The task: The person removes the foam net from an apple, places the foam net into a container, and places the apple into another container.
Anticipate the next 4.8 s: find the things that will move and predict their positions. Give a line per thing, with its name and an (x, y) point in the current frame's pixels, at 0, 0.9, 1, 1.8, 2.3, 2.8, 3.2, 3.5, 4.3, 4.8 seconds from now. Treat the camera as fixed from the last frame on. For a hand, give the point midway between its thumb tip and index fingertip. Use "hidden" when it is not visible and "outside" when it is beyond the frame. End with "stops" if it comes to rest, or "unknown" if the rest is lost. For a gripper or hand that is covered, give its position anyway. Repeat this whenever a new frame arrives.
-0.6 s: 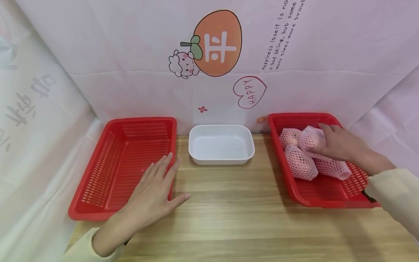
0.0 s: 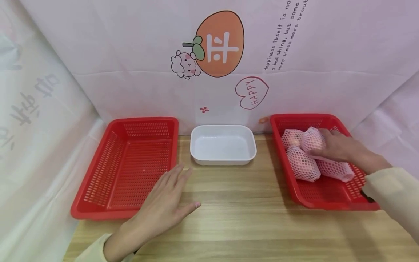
red apple: (315, 141) (314, 141) (314, 141) (300, 137) (276, 146) (253, 167) (239, 182) (233, 189) (229, 196) (230, 196)
white foam net: (314, 140) (313, 141) (313, 140) (299, 136) (275, 145) (252, 167) (237, 182) (232, 189) (228, 196) (229, 196)
left hand: (200, 185) (212, 198) (213, 199) (214, 199) (213, 196) (214, 196) (213, 195) (213, 195) (214, 198) (218, 199)
right hand: (319, 142) (318, 142) (317, 141) (302, 137) (278, 147) (254, 167) (241, 183) (236, 188) (230, 195) (232, 197)

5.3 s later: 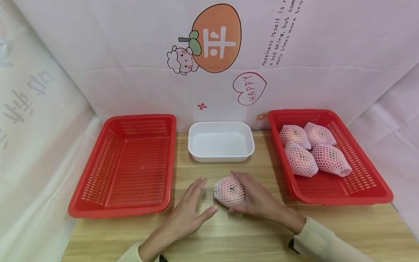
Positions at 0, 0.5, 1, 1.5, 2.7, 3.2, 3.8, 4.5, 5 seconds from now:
red apple: (231, 191) (230, 192) (231, 191) (231, 190) (228, 196) (227, 197) (224, 197) (222, 198) (219, 198)
white foam net: (230, 191) (229, 192) (229, 191) (230, 190) (226, 196) (225, 197) (223, 198) stops
right hand: (235, 190) (233, 191) (233, 190) (233, 189) (229, 195) (228, 196) stops

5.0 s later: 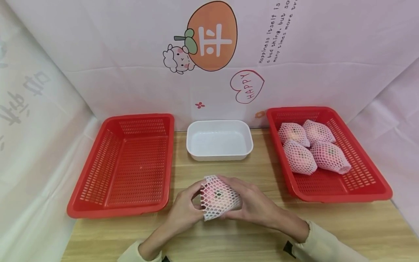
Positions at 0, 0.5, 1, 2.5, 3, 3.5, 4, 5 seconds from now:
red apple: (217, 196) (215, 195) (213, 195) (206, 196) (201, 201) (191, 202) (174, 197) (123, 137)
white foam net: (219, 197) (218, 197) (221, 196) (235, 184) (236, 163) (233, 132) (231, 115) (222, 131)
left hand: (216, 195) (214, 194) (214, 193) (211, 194) (206, 198) (196, 200) (179, 194) (125, 131)
right hand: (223, 196) (225, 196) (227, 195) (245, 180) (247, 158) (244, 129) (240, 114) (230, 126)

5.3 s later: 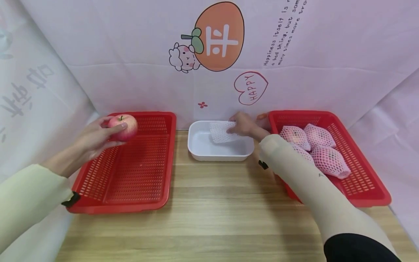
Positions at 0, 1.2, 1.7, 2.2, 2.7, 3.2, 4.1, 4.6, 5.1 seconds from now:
red apple: (123, 127) (132, 135) stops
white foam net: (223, 132) (227, 135) (231, 137) stops
left hand: (126, 120) (135, 130) (134, 130) (133, 134) (129, 133) (127, 129) (129, 126) (135, 126) (146, 128)
right hand: (232, 127) (234, 128) (235, 129) (238, 130) (249, 121) (261, 120) (286, 128) (302, 138) (304, 150)

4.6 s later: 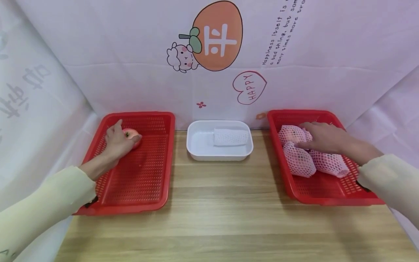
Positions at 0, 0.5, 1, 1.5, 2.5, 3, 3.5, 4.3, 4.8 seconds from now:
red apple: (299, 160) (299, 160) (299, 160) (298, 159) (297, 158) (297, 158) (297, 156) (301, 147) (302, 138)
white foam net: (299, 161) (299, 161) (299, 161) (298, 159) (297, 158) (297, 159) (297, 156) (302, 148) (301, 139)
left hand: (133, 126) (145, 128) (166, 133) (182, 143) (193, 149) (193, 150) (192, 152) (197, 156) (204, 164)
right hand: (301, 138) (303, 150) (299, 155) (296, 156) (294, 157) (296, 158) (298, 156) (306, 147) (306, 138)

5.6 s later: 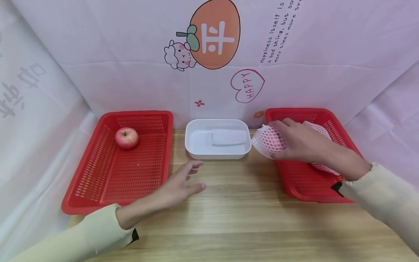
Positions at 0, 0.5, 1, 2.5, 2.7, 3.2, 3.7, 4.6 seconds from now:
red apple: (270, 142) (250, 159) (238, 174) (225, 190) (226, 191) stops
white foam net: (269, 142) (249, 159) (236, 174) (223, 190) (224, 190) stops
left hand: (208, 174) (209, 178) (212, 182) (211, 190) (212, 189) (213, 187) (216, 186) (215, 184)
right hand: (275, 144) (255, 158) (242, 174) (227, 190) (227, 190) (232, 185) stops

